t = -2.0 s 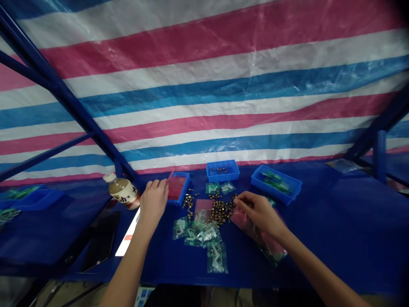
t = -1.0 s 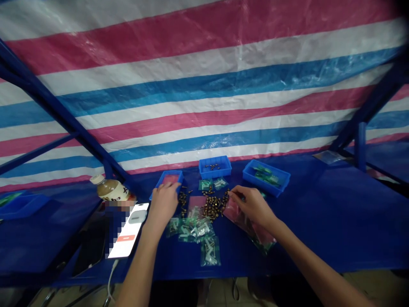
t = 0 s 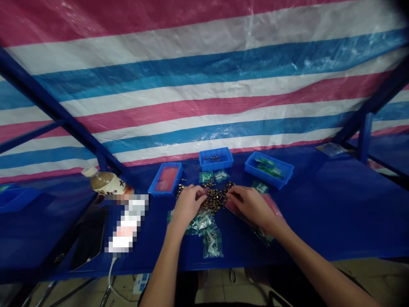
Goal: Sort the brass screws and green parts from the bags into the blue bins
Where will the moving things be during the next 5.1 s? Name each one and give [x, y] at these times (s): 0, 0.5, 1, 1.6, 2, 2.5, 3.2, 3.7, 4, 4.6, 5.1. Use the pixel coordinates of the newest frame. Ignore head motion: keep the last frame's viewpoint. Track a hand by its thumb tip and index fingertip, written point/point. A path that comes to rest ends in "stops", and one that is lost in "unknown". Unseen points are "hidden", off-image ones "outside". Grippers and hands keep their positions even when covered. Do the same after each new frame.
left hand: [204, 195]/[203, 194] [207, 193]/[206, 196] [223, 193]/[220, 186] [220, 194]/[223, 191] [222, 201]/[223, 199] [206, 192]/[206, 188] [211, 194]/[213, 192] [214, 194]/[215, 192] [214, 194]/[216, 192] [219, 188]/[224, 190] [219, 189]/[219, 186]
right hand: [230, 194]/[229, 199] [227, 191]/[225, 194] [227, 184]/[225, 195] [224, 190]/[220, 199] [224, 197]/[224, 204] [220, 161]/[220, 157] [227, 181]/[225, 183] [229, 180]/[227, 178] [226, 181]/[228, 183] [221, 191]/[219, 190] [222, 190]/[223, 193]

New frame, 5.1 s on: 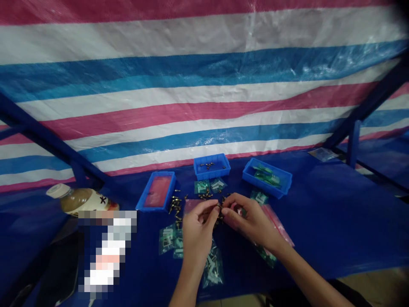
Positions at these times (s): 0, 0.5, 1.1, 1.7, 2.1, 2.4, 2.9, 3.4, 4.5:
small green bag of parts: [218, 184] [218, 184] [218, 184] [216, 189] [220, 208] [225, 215] [229, 213] [230, 213] [266, 178]
left hand: [219, 207]/[218, 201] [215, 210]/[219, 205] [206, 209]/[208, 202] [202, 202]/[202, 198] [218, 210]/[219, 215] [222, 209]/[223, 213] [228, 216]/[228, 213] [228, 217]/[226, 214] [226, 212]/[226, 210]
right hand: [223, 209]/[223, 210] [220, 208]/[219, 215] [220, 175]/[224, 178] [221, 188]/[225, 194] [224, 211]/[225, 214] [230, 213]/[229, 219] [234, 216]/[230, 215] [233, 218]/[228, 214] [261, 181]/[258, 172]

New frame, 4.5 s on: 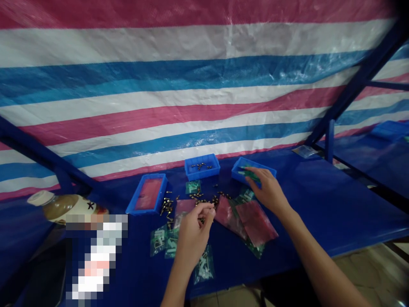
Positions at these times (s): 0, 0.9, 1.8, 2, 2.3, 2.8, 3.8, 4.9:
small green bag of parts: [246, 196] [243, 198] [214, 208] [217, 212] [216, 210] [218, 210] [257, 175] [254, 175]
left hand: [214, 209]/[215, 207] [215, 210]/[217, 208] [220, 213]/[220, 211] [218, 210]/[220, 217] [216, 209]/[217, 212] [221, 215]/[220, 208] [209, 205]/[209, 203] [210, 208]/[211, 206]
right hand: [248, 178]/[245, 170] [249, 191]/[248, 193] [221, 215]/[224, 218] [222, 214]/[225, 222] [224, 207]/[222, 221] [222, 215]/[223, 219] [265, 177]/[265, 174] [239, 220]/[250, 206]

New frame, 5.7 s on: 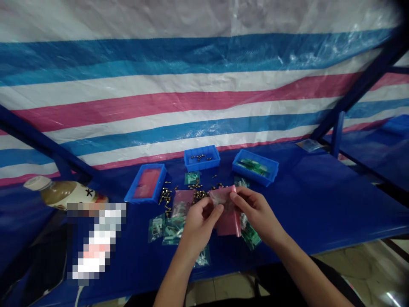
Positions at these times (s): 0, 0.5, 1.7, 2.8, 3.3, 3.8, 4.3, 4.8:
pink plastic bag: [226, 210] [225, 207] [221, 203] [180, 203] [146, 181] stops
left hand: [224, 205]/[225, 200] [227, 214]/[221, 204] [227, 211]/[227, 213] [184, 203]/[182, 201] [147, 170]/[147, 168] [145, 187]/[149, 184] [142, 187]/[154, 177] [174, 199]/[178, 196]
right hand: [233, 194]/[228, 198] [233, 197]/[233, 198] [232, 206]/[228, 200] [228, 204]/[228, 212] [242, 191]/[237, 196] [245, 186]/[239, 191] [249, 182]/[241, 188] [242, 189]/[238, 197]

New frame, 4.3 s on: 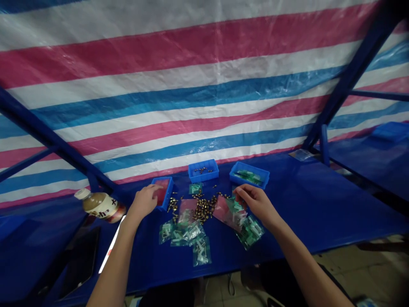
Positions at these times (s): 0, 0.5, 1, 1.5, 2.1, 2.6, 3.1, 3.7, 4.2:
clear green bag of white parts: [201, 251] [201, 251] [201, 251] [202, 242] [211, 237] stops
left hand: [154, 197]/[164, 189] [180, 206]/[183, 203] [197, 233]/[195, 223] [197, 208]/[200, 204] [202, 195]/[202, 197] [217, 206]/[218, 205] [202, 202]/[203, 195] [182, 200]/[183, 195] [200, 206]/[205, 205]
right hand: [237, 188]/[233, 194] [233, 194]/[231, 202] [222, 209]/[221, 212] [209, 261]/[208, 249] [213, 228]/[215, 228] [219, 206]/[218, 215] [212, 177]/[215, 178] [216, 187]/[214, 188] [205, 207]/[205, 207]

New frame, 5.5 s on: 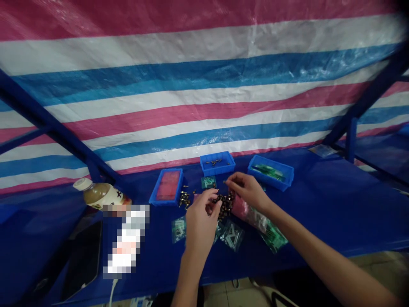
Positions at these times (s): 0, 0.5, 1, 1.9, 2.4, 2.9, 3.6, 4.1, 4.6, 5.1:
left hand: [220, 202]/[220, 192] [207, 197]/[206, 191] [210, 198]/[210, 195] [238, 210]/[239, 205] [236, 212]/[239, 209] [224, 205]/[224, 198] [203, 199]/[205, 200] [222, 205]/[226, 201] [231, 199]/[237, 202] [238, 202]/[242, 216]
right hand: [226, 181]/[228, 185] [236, 184]/[234, 185] [237, 183]/[234, 184] [243, 206]/[238, 208] [241, 208]/[238, 212] [225, 169]/[225, 170] [213, 185]/[213, 188] [227, 203]/[225, 203] [246, 200]/[242, 203] [241, 208]/[240, 213]

